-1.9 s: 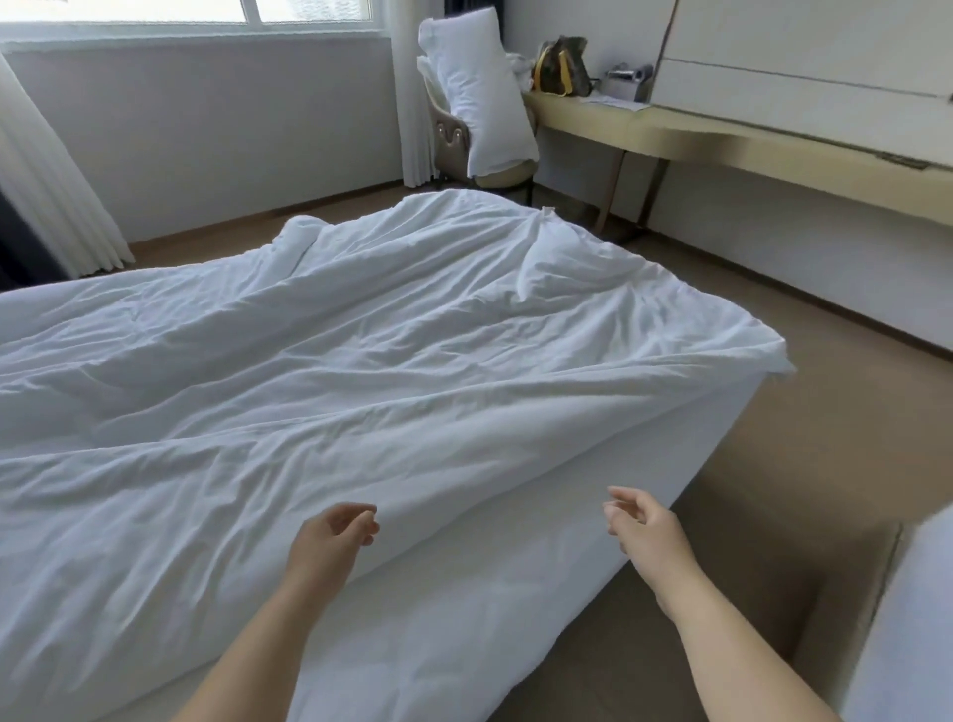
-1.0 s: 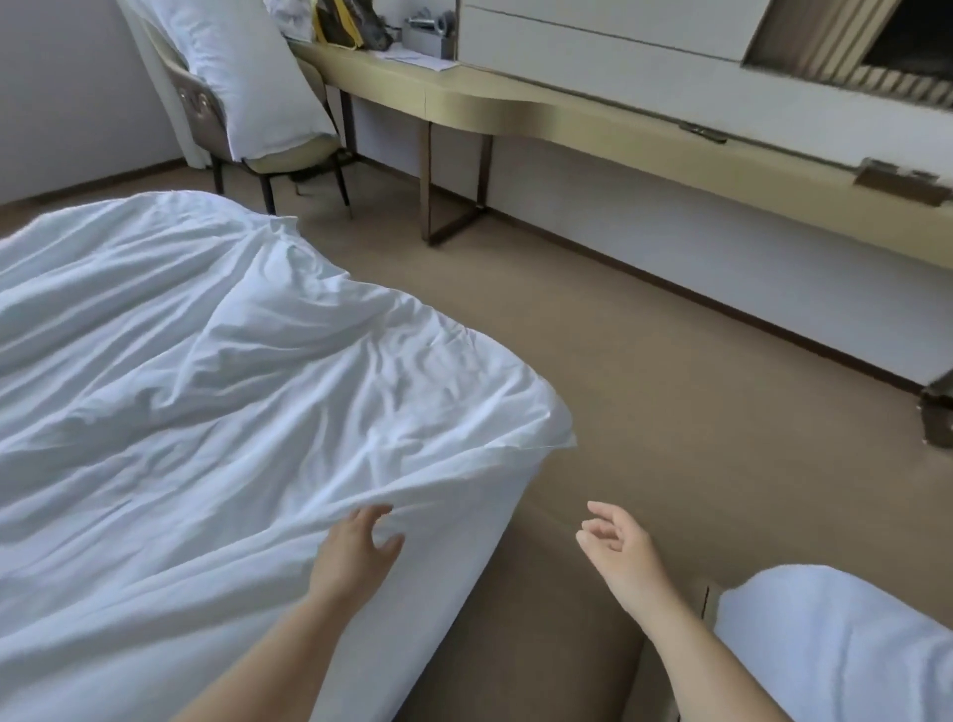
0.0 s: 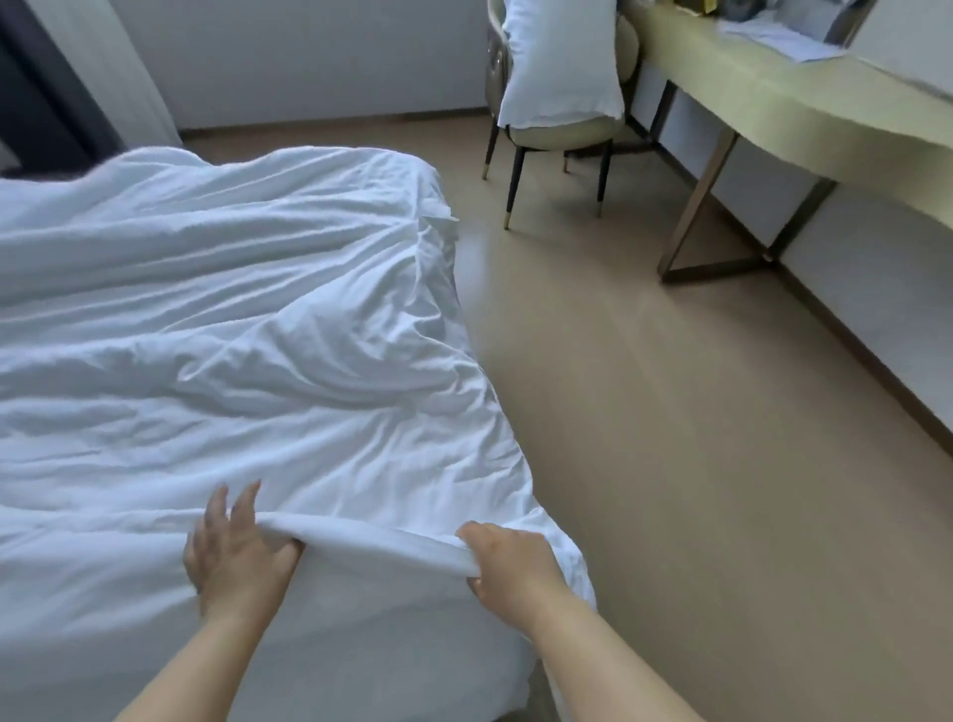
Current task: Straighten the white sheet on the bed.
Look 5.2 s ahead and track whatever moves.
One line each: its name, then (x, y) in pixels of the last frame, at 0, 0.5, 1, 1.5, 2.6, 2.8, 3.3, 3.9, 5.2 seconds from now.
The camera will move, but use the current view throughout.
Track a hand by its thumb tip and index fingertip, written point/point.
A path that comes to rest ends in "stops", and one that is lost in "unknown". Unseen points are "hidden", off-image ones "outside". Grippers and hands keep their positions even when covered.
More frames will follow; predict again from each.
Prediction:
white duvet: (223, 342) (125, 368) (187, 254) (313, 160) (324, 152) (310, 179) (321, 220) (360, 204) (393, 175)
left hand: (291, 533)/(253, 480) (366, 549)/(317, 602) (341, 442)/(348, 417) (428, 246)/(385, 255) (448, 261)/(473, 303) (483, 318)/(496, 351) (504, 358)/(519, 346) (547, 351)/(539, 341) (515, 236)/(515, 275)
right hand: (465, 558)/(457, 526) (457, 502)/(432, 511) (426, 352)/(372, 364) (457, 160)/(420, 143) (418, 185)/(427, 172) (422, 205)/(432, 200) (440, 241)/(436, 239) (435, 207)/(439, 210) (438, 153)/(429, 169)

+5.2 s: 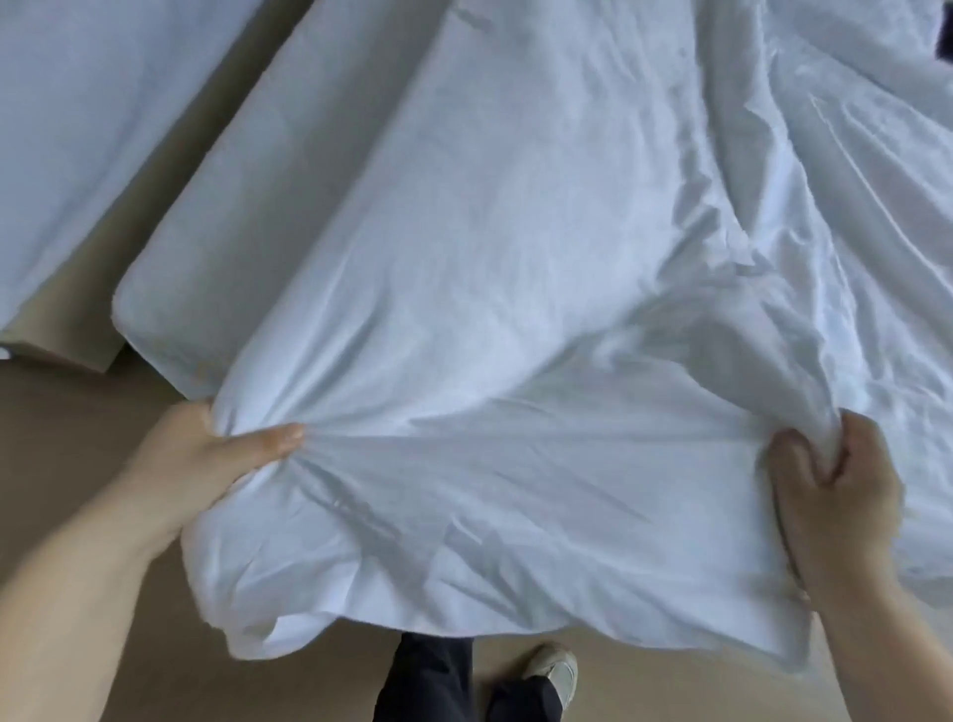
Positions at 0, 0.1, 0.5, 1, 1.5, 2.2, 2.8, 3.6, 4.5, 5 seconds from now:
white duvet: (625, 253) (621, 258) (664, 231) (768, 168) (877, 221) outside (893, 174) (768, 91) (693, 132) (712, 132)
left hand: (349, 427)/(313, 415) (331, 447)/(306, 445) (420, 416)/(380, 369) (832, 474)/(779, 391) (834, 580)/(828, 473) (840, 585)/(873, 560) outside/(891, 316) (809, 171)/(757, 190) (743, 197)/(715, 191) (752, 218)/(743, 208)
right hand: (785, 433)/(774, 429) (696, 456)/(715, 449) (692, 523)/(698, 506) (933, 566)/(943, 553) outside outside outside (933, 119)/(898, 112) (642, 63)/(619, 59) (763, 91)/(747, 73)

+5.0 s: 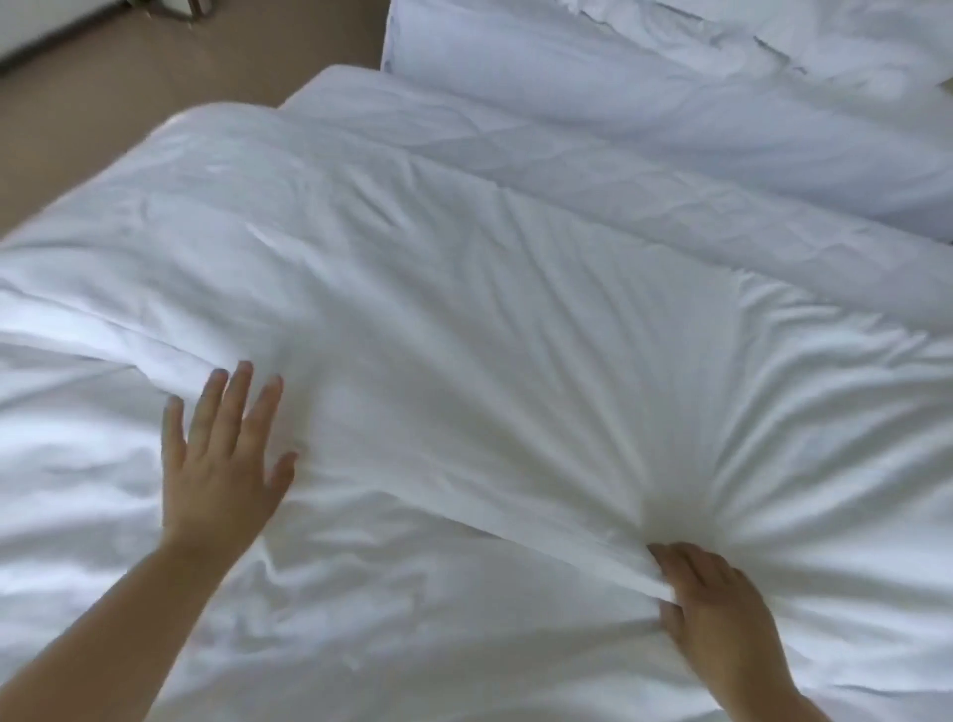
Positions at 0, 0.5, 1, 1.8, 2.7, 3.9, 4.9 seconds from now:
white duvet: (491, 447) (396, 429) (567, 511) outside outside outside outside
left hand: (288, 445)/(258, 370) (57, 404)/(85, 376) (299, 533)/(342, 445) outside outside outside outside
right hand: (646, 607)/(652, 546) (710, 551)/(685, 476) (736, 667)/(729, 573) outside outside outside outside

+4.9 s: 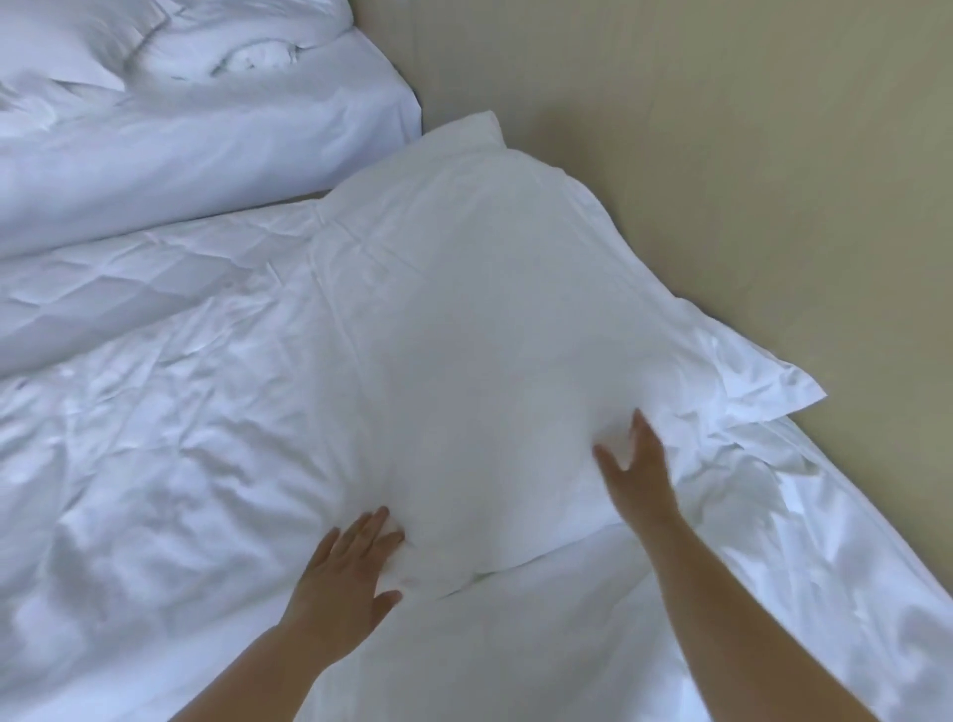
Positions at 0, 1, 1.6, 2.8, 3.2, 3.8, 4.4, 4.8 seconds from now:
white duvet: (357, 491) outside outside outside hidden (386, 414) (442, 401) (484, 392)
left hand: (400, 653)/(397, 555) outside outside outside outside (148, 258)/(98, 215) (402, 351)/(353, 299) (539, 401)/(491, 367)
right hand: (590, 449)/(633, 408) outside outside outside unknown

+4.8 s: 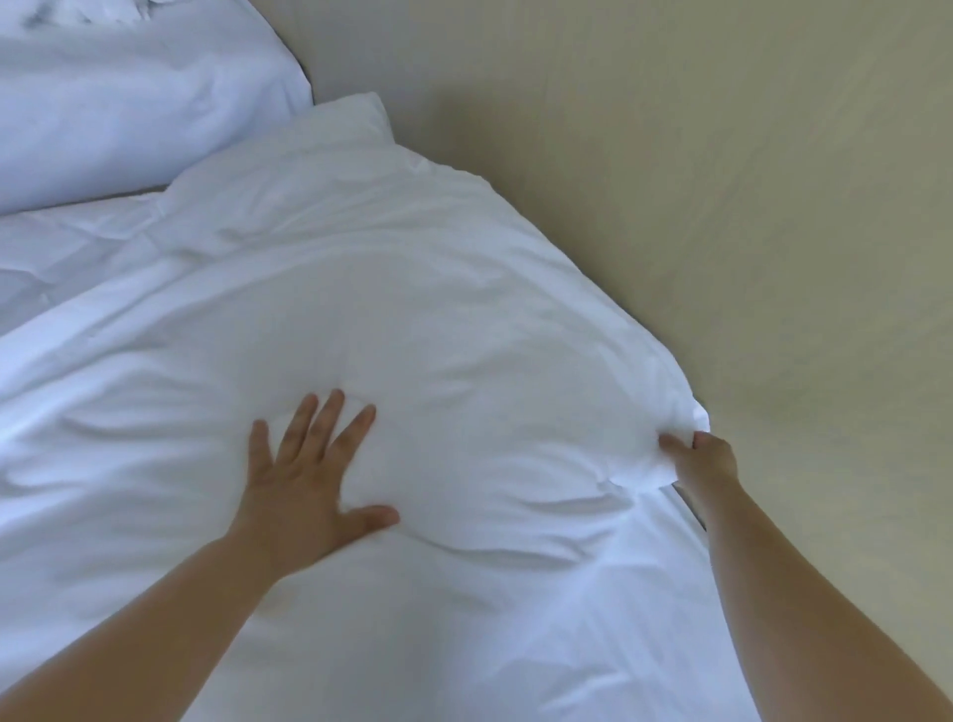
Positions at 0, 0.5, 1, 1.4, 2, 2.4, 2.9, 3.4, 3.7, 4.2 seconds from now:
white duvet: (328, 476) (49, 649) hidden hidden hidden hidden hidden hidden hidden hidden
left hand: (405, 478)/(359, 421) (279, 625)/(275, 549) unknown
right hand: (669, 437)/(667, 455) (365, 442)/(395, 395) outside outside unknown

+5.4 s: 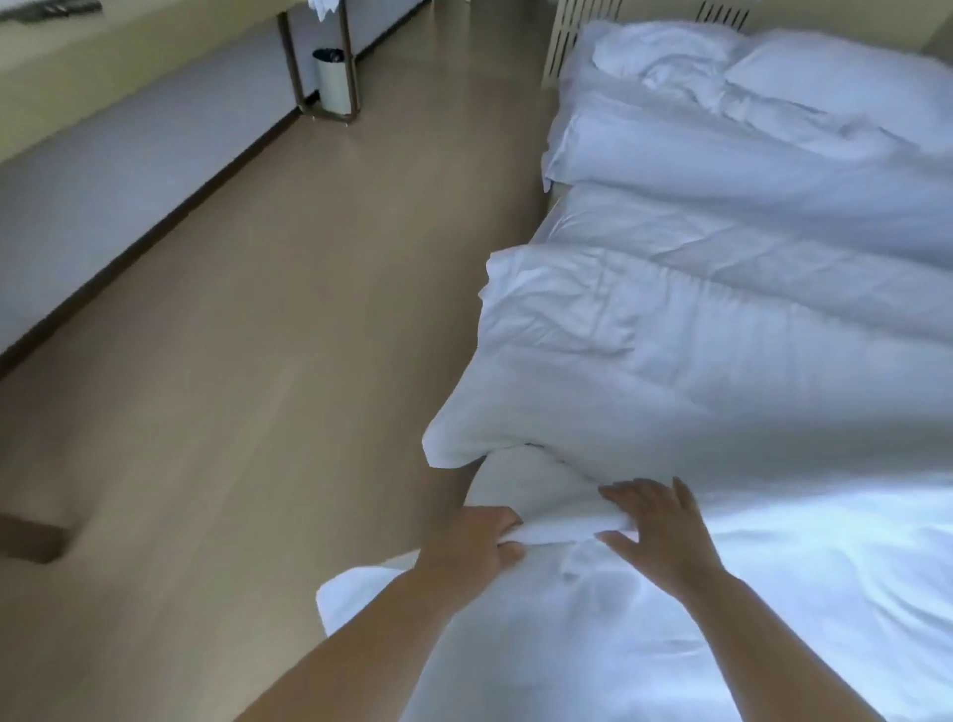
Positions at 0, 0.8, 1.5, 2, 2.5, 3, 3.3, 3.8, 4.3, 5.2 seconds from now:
white duvet: (715, 476) (718, 391) (684, 402) (689, 407) (756, 378) (745, 311) (736, 288) (700, 367) (679, 385) (648, 374)
left hand: (522, 528)/(518, 517) (458, 381)/(467, 368) (502, 394)/(497, 400) (434, 465)/(436, 479) (631, 484)/(619, 513) (584, 313)/(617, 310) (607, 216)/(626, 211) (532, 280)/(532, 281) (546, 248)/(548, 236) (518, 394)/(564, 391)
right hand: (598, 538)/(603, 536) (572, 469)/(560, 501) (521, 524)/(589, 527) (524, 537)/(599, 565) (575, 522)/(574, 503) (539, 335)/(541, 294) (531, 228)/(553, 218) (492, 426)/(507, 505) (464, 465)/(476, 488) (422, 507)/(440, 493)

